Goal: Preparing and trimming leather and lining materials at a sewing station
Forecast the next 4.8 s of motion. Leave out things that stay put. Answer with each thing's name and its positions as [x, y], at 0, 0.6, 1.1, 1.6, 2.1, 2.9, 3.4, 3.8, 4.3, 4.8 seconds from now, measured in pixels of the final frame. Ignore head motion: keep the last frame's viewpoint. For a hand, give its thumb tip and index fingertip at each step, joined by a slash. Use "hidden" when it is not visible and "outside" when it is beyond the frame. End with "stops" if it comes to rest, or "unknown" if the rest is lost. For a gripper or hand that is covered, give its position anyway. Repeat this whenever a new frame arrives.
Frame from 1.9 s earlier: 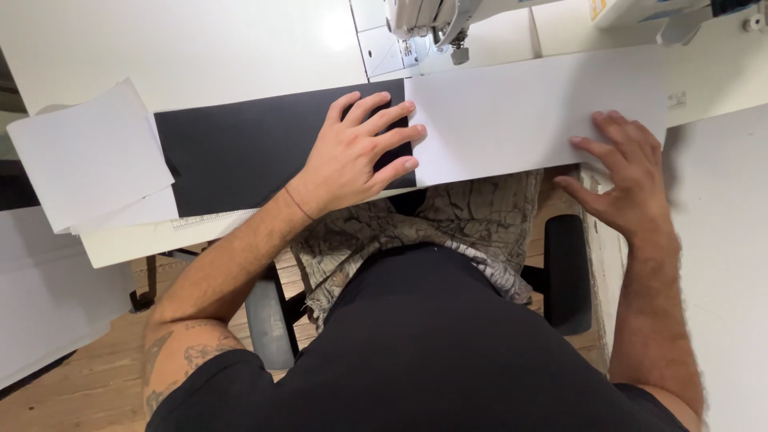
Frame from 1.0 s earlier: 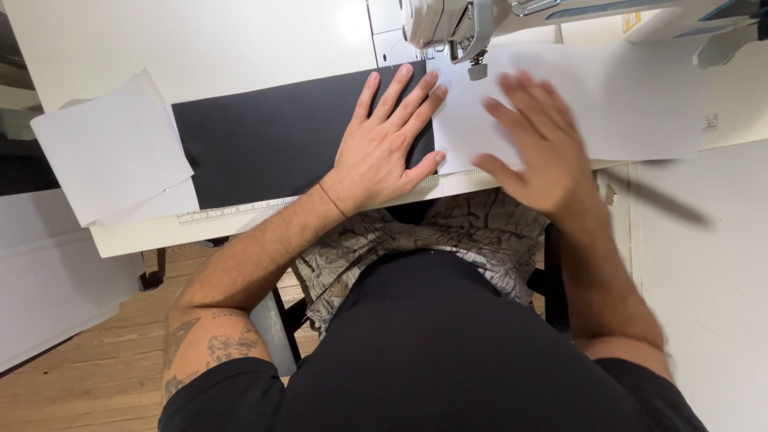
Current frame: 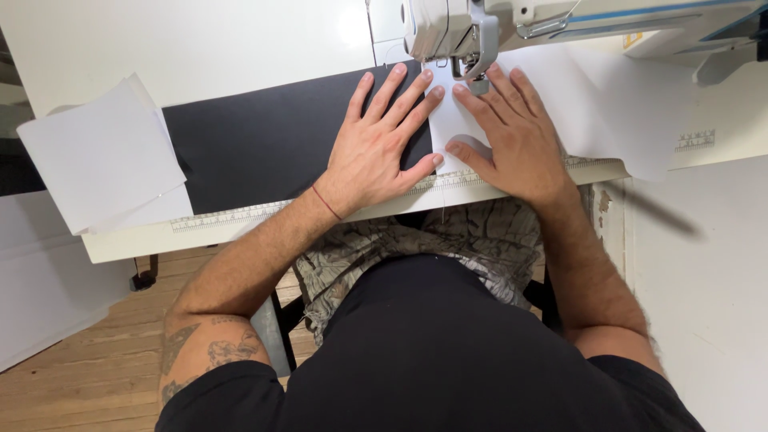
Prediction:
black leather strip with white lining ends: [300, 139] [298, 138] [299, 141] [294, 142] [296, 135] [298, 135] [297, 134] [299, 132] [300, 130] [298, 121]
left hand: [443, 154]/[442, 87] [443, 155]/[442, 87] [444, 157]/[444, 87] [441, 158]/[440, 87] [441, 157]/[449, 99] [442, 157]/[453, 104] [442, 159]/[453, 110] [439, 153]/[448, 131] [436, 164]/[450, 137] [424, 155]/[435, 121]
right hand: [448, 142]/[459, 88] [449, 141]/[459, 88] [643, 131]/[676, 100] [651, 133]/[701, 82] [671, 121]/[671, 86] [669, 117]/[683, 86] [673, 116]/[698, 81] [671, 110]/[670, 89] [603, 141]/[615, 133] [438, 159]/[450, 112]

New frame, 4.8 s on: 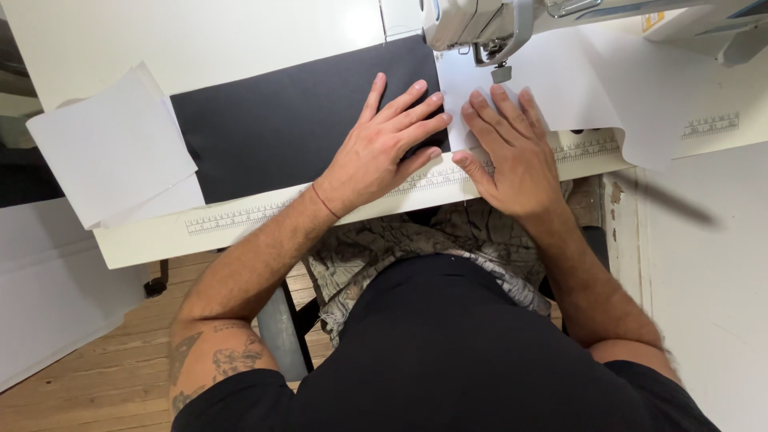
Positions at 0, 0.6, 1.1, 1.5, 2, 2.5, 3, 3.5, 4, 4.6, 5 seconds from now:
black leather strip with white lining ends: [312, 121] [315, 100] [306, 87] [303, 76] [298, 65] [298, 56] [290, 41] [285, 33] stops
left hand: [440, 151]/[450, 116] [423, 131]/[445, 108] [416, 117]/[439, 94] [414, 105]/[434, 83] [413, 92]/[434, 72] [415, 80]/[437, 58] [411, 65]/[425, 49] [411, 57]/[424, 42] [411, 69]/[427, 52] [409, 58]/[423, 38] [406, 49]/[421, 30]
right hand: [454, 155]/[464, 106] [452, 140]/[466, 87] [447, 127]/[466, 71] [447, 129]/[471, 65] [456, 139]/[479, 79] [682, 106]/[690, 74] [680, 91]/[728, 52] [703, 72]/[693, 68] [695, 75]/[688, 75] [701, 78]/[725, 56] [698, 82]/[725, 56]

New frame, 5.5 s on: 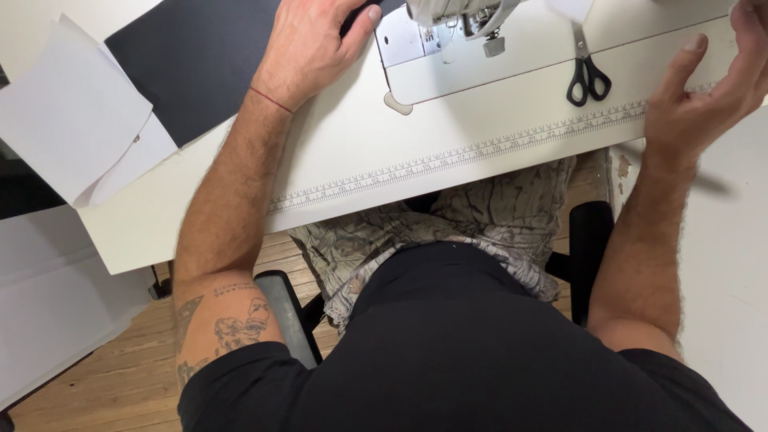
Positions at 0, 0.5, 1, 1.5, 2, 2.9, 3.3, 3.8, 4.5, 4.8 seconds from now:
black leather strip with white lining ends: [240, 34] [229, 44] [222, 57] [224, 67] [220, 71] [175, 88] [165, 82] [157, 86] [154, 88] [151, 91]
black-handled scissors: [583, 56] [583, 56] [536, 74] [525, 101] [360, 209] [265, 77] [280, 58] [278, 65] [276, 65] [280, 76]
left hand: [373, 7]/[362, 15] outside outside outside outside outside outside outside outside outside
right hand: [708, 36]/[738, 8] [706, 37]/[743, 3] [577, 94]/[604, 94] [584, 117]/[601, 104] [428, 199]/[423, 212] [347, 71]/[330, 105] [347, 59]/[334, 88] [342, 65]/[330, 96] [339, 63]/[325, 97] [335, 72]/[329, 99]

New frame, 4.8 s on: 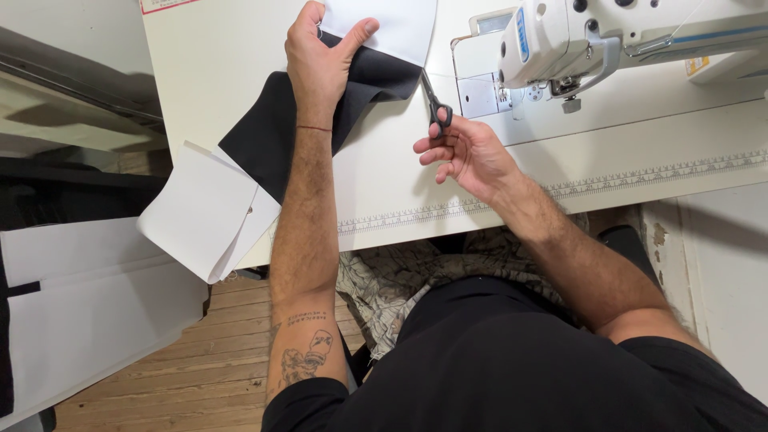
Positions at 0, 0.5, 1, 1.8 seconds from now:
black leather strip with white lining ends: [289, 115] [336, 122] [338, 144] [347, 145]
black-handled scissors: [433, 101] [454, 134] [387, 81] [369, 111]
left hand: [375, 17]/[320, 38] [337, 34]/[341, 20] [317, 54]/[312, 53] [321, 64]/[316, 77]
right hand: [440, 112]/[429, 133] [445, 147]/[439, 147] [394, 96]/[391, 120] [395, 117]/[385, 157]

